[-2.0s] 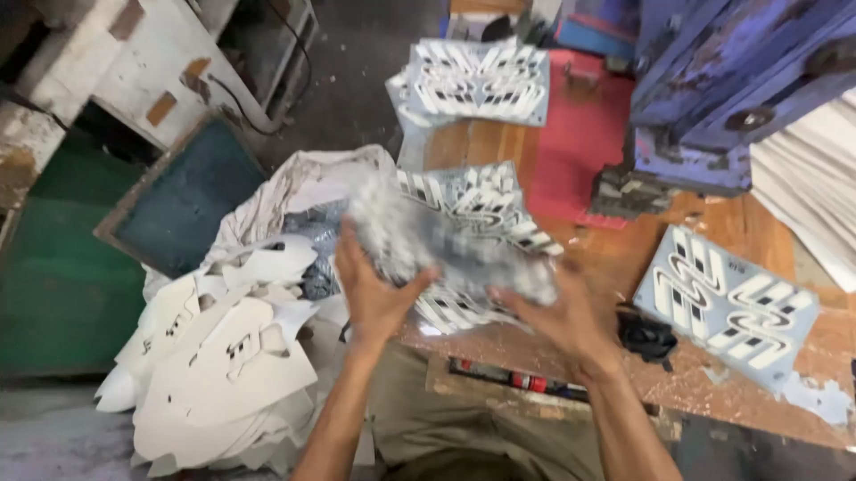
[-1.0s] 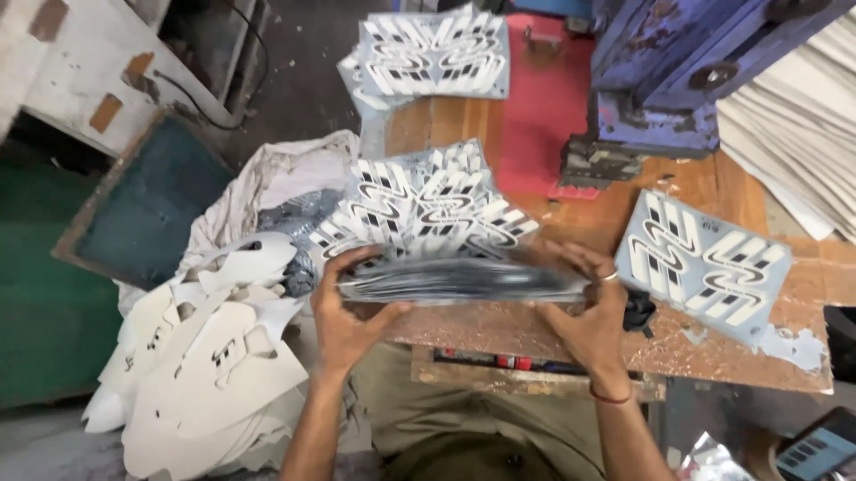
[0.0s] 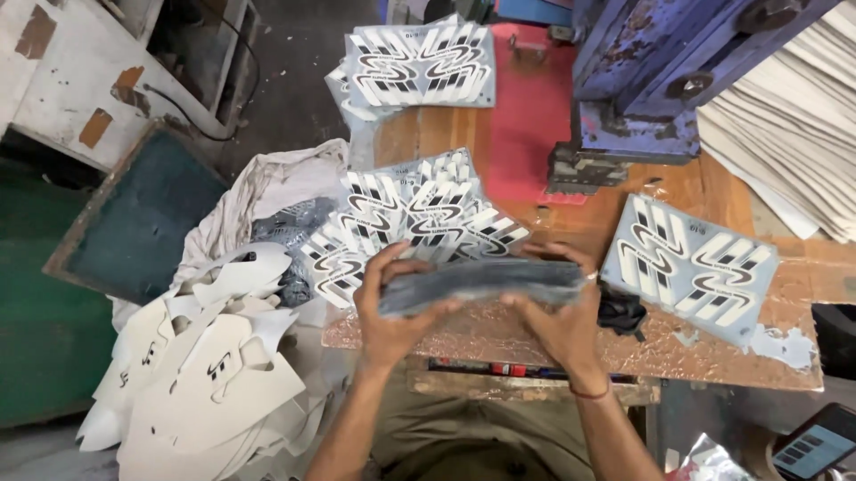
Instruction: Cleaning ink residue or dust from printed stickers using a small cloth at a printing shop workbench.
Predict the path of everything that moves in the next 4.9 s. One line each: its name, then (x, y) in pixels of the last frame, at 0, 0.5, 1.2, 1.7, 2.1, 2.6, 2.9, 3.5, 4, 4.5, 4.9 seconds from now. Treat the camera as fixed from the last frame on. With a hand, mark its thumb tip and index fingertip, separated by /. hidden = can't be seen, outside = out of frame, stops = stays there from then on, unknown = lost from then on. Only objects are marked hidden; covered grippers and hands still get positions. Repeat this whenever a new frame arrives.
thick stack of printed sticker sheets: (481, 286) (471, 292) (486, 284) (484, 301) (431, 247) (430, 228) (425, 219) (416, 230) (425, 222) (425, 222) (391, 216)
clear printed sticker sheet: hidden hidden hidden hidden hidden (286, 249) (163, 229) (403, 203) (204, 209) (419, 205) hidden
left hand: (457, 303)/(407, 246) (444, 321)/(389, 249) (469, 315)/(409, 236) (460, 338)/(406, 271) (396, 244)/(357, 220) (243, 270)/(240, 268) (73, 232)/(55, 235) (342, 215)/(315, 184) (190, 241)/(112, 211) (382, 221)/(296, 170) (350, 215)/(346, 208)
right hand: (505, 297)/(543, 247) (514, 324)/(561, 232) (520, 330)/(555, 251) (505, 332)/(552, 269) (452, 222)/(462, 206) (450, 209)/(467, 204) (443, 200)/(464, 209) (484, 203)/(506, 179) (455, 233)/(496, 187) (507, 204)/(528, 187) (425, 220)/(467, 228)

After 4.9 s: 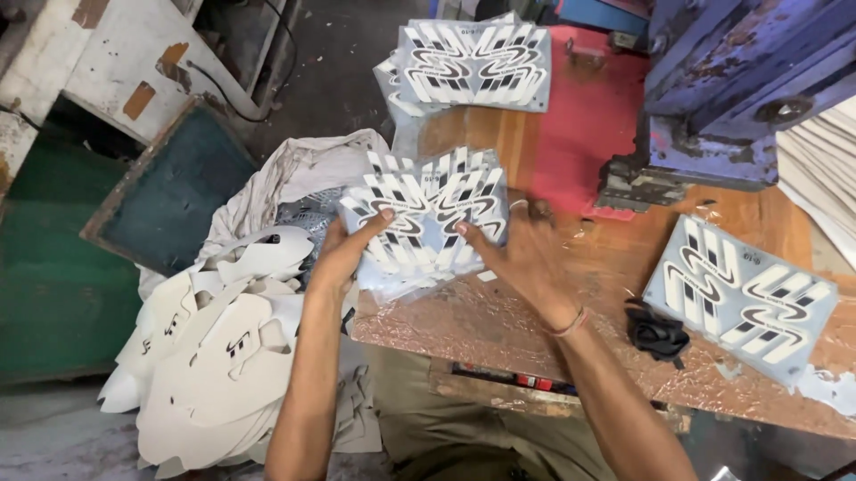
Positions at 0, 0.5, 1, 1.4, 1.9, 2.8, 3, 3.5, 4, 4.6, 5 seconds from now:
thick stack of printed sticker sheets: (428, 222) (459, 274) (469, 251) (463, 246) (461, 241) (467, 257) (470, 234) (467, 252) (476, 266) (487, 278) (465, 202)
clear printed sticker sheet: hidden hidden hidden (569, 249) (686, 277) hidden hidden hidden hidden hidden hidden
left hand: (388, 217)/(384, 209) (410, 319)/(389, 268) (429, 276)/(375, 192) (433, 278)/(389, 221) (432, 274)/(405, 222) (423, 287)/(392, 230) (434, 264)/(397, 211) (443, 303)/(375, 191) (451, 312)/(401, 225) (467, 315)/(429, 257) (436, 180)/(424, 173)
right hand: (465, 230)/(505, 241) (513, 304)/(523, 241) (530, 285)/(553, 202) (569, 287)/(565, 227) (831, 295)/(824, 283) (518, 278)/(536, 208) (512, 258)/(541, 206) (498, 296)/(534, 214) (510, 304)/(553, 219) (511, 307)/(538, 243) (498, 201)/(520, 196)

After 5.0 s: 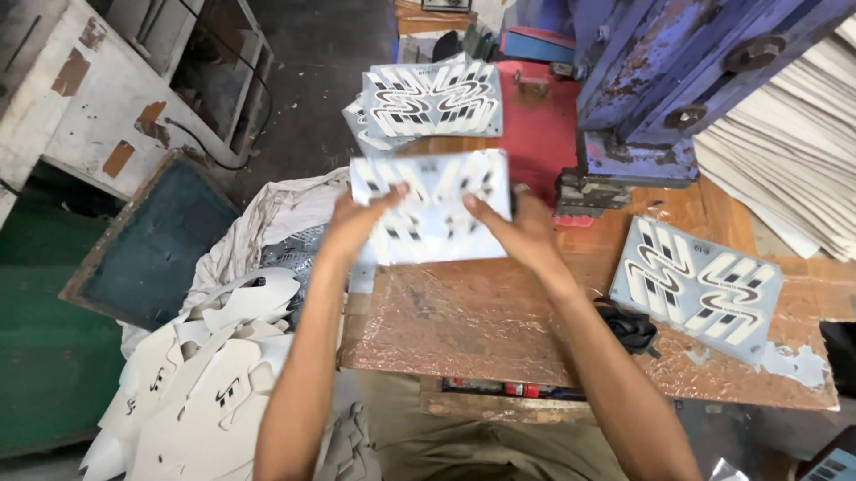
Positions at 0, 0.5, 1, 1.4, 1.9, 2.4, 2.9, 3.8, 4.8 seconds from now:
thick stack of printed sticker sheets: (432, 207) (443, 184) stops
small black cloth: (626, 327) (652, 327) (834, 347) (759, 308) (743, 353) (813, 331) (796, 251) (791, 334) (824, 360)
clear printed sticker sheet: hidden (645, 294) (645, 294) (645, 294) (661, 293) (516, 284) (516, 284) hidden hidden
clear printed sticker sheet: hidden hidden hidden hidden hidden hidden hidden (711, 283) (550, 277)
left hand: (405, 191)/(395, 186) (413, 232)/(388, 199) (704, 280)/(707, 237) (700, 256)/(716, 222) (677, 264)/(695, 253) (682, 293)/(692, 236) (690, 265)/(707, 233) (698, 260)/(708, 213) (567, 277)/(582, 237)
right hand: (463, 204)/(485, 198) (606, 365)/(624, 340) (779, 346)/(791, 335) (718, 325)/(712, 309) (694, 360)/(692, 338) (764, 331)/(775, 316) (744, 265)/(746, 271) (764, 333)/(773, 322) (781, 356)/(794, 346)

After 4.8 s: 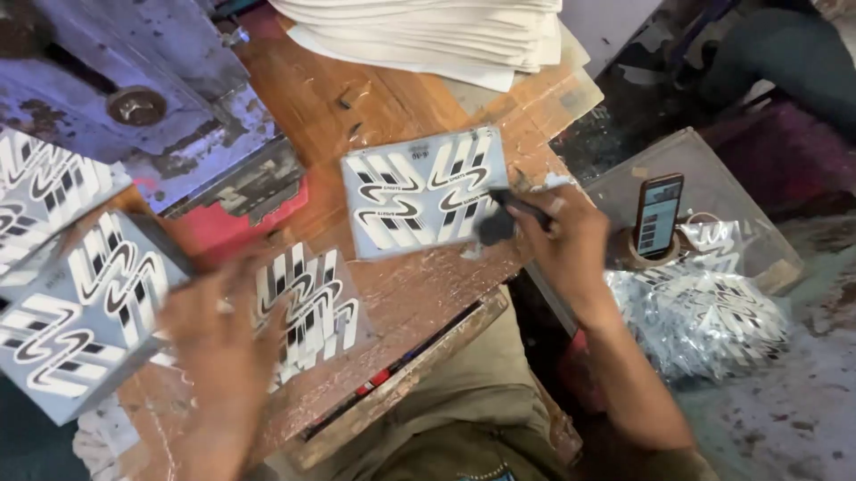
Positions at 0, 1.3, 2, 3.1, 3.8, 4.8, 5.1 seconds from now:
small black cloth: (506, 216) (525, 263) (431, 146) (458, 229) (515, 261) (441, 267) (522, 273)
clear printed sticker sheet: (425, 191) (242, 327) (242, 324) hidden hidden hidden hidden
clear printed sticker sheet: hidden hidden hidden (424, 181) (276, 318) (239, 327) hidden
clear printed sticker sheet: hidden hidden hidden hidden (424, 190) (424, 190) (279, 310)
left hand: (291, 295)/(265, 254) (236, 326)/(217, 292) (403, 175)/(386, 142) (398, 161)/(384, 126) (255, 309)/(249, 272) (395, 172)/(386, 153) (265, 315)/(253, 284)
right hand: (507, 213)/(510, 198) (540, 262)/(539, 260) (433, 129)/(442, 127) (455, 221)/(457, 211) (519, 250)/(527, 242) (429, 266)/(429, 256) (526, 265)/(532, 259)

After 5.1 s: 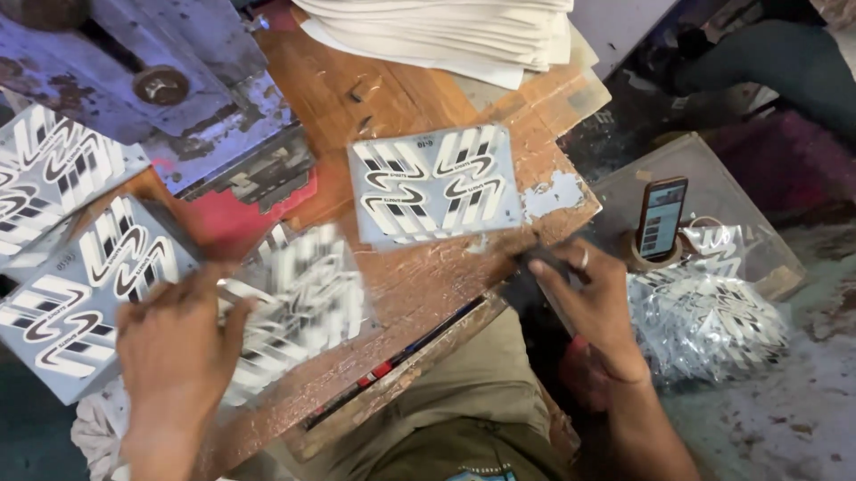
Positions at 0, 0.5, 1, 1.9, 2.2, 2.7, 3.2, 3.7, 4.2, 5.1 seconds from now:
small black cloth: (530, 277) (461, 245) (442, 247) (472, 227) (432, 161) (527, 284) (474, 215) (433, 236) (535, 230) (442, 260)
clear printed sticker sheet: (284, 310) (245, 315) (245, 315) hidden hidden hidden hidden hidden hidden hidden
clear printed sticker sheet: hidden hidden hidden (431, 183) (431, 183) (283, 314) (245, 317) (245, 317) hidden hidden
clear printed sticker sheet: hidden hidden hidden hidden hidden (430, 185) (430, 185) (430, 185) (252, 326) (244, 326)
left hand: (269, 315)/(258, 283) (412, 163)/(397, 126) (409, 163)/(401, 125) (413, 169)/(391, 131) (413, 173)/(398, 142) (261, 324)/(260, 314) (407, 169)/(386, 130) (406, 174)/(392, 146) (328, 272)/(293, 227) (413, 170)/(398, 144)
right hand: (534, 269)/(540, 262) (466, 229)/(470, 217) (442, 236)/(451, 234) (468, 223)/(471, 215) (430, 150)/(433, 146) (533, 278)/(535, 270) (467, 219)/(466, 208) (433, 240)/(427, 229) (528, 225)/(536, 213) (438, 237)/(440, 229)

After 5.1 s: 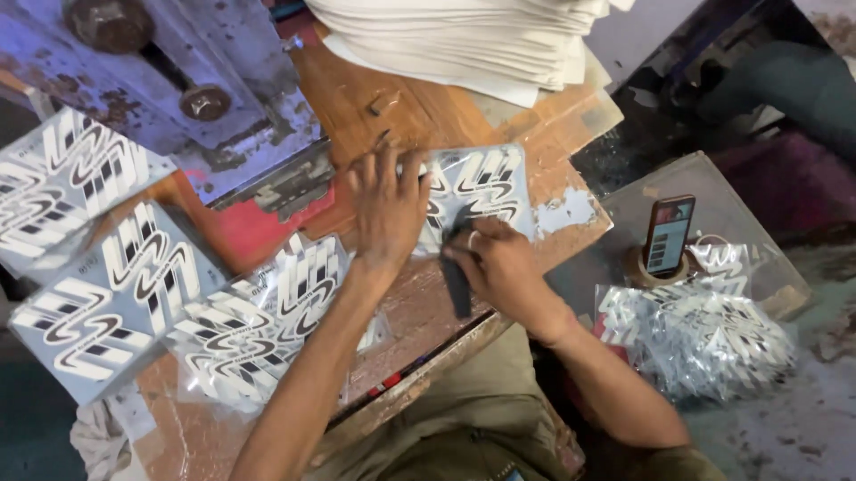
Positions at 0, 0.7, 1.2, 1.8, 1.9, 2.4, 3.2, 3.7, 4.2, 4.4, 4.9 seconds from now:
small black cloth: (457, 270) (515, 197) (473, 131) (517, 281) (538, 256) (499, 228) (470, 266) (543, 290) (505, 209) (480, 227) (452, 217)
clear printed sticker sheet: hidden (446, 198) (446, 198) (301, 319) (285, 319) (262, 316) (262, 316) hidden hidden hidden hidden
clear printed sticker sheet: hidden hidden hidden (458, 193) (458, 193) (458, 193) (458, 193) (287, 323) (253, 323) stops
left hand: (431, 179)/(417, 153) (422, 188)/(390, 134) (421, 173)/(411, 142) (246, 327)/(234, 299) (250, 314)/(226, 269) (432, 174)/(416, 141) (427, 173)/(428, 147) (235, 318)/(226, 300) (426, 181)/(401, 145) (428, 183)/(412, 156) (428, 179)/(417, 161)
right hand: (454, 247)/(456, 239) (508, 201)/(513, 193) (457, 148)/(460, 145) (540, 287)/(534, 277) (552, 254)/(550, 246) (506, 240)/(499, 217) (457, 274)/(456, 262) (555, 278)/(553, 275) (499, 226)/(506, 209) (470, 257)/(475, 245) (447, 241)/(449, 235)

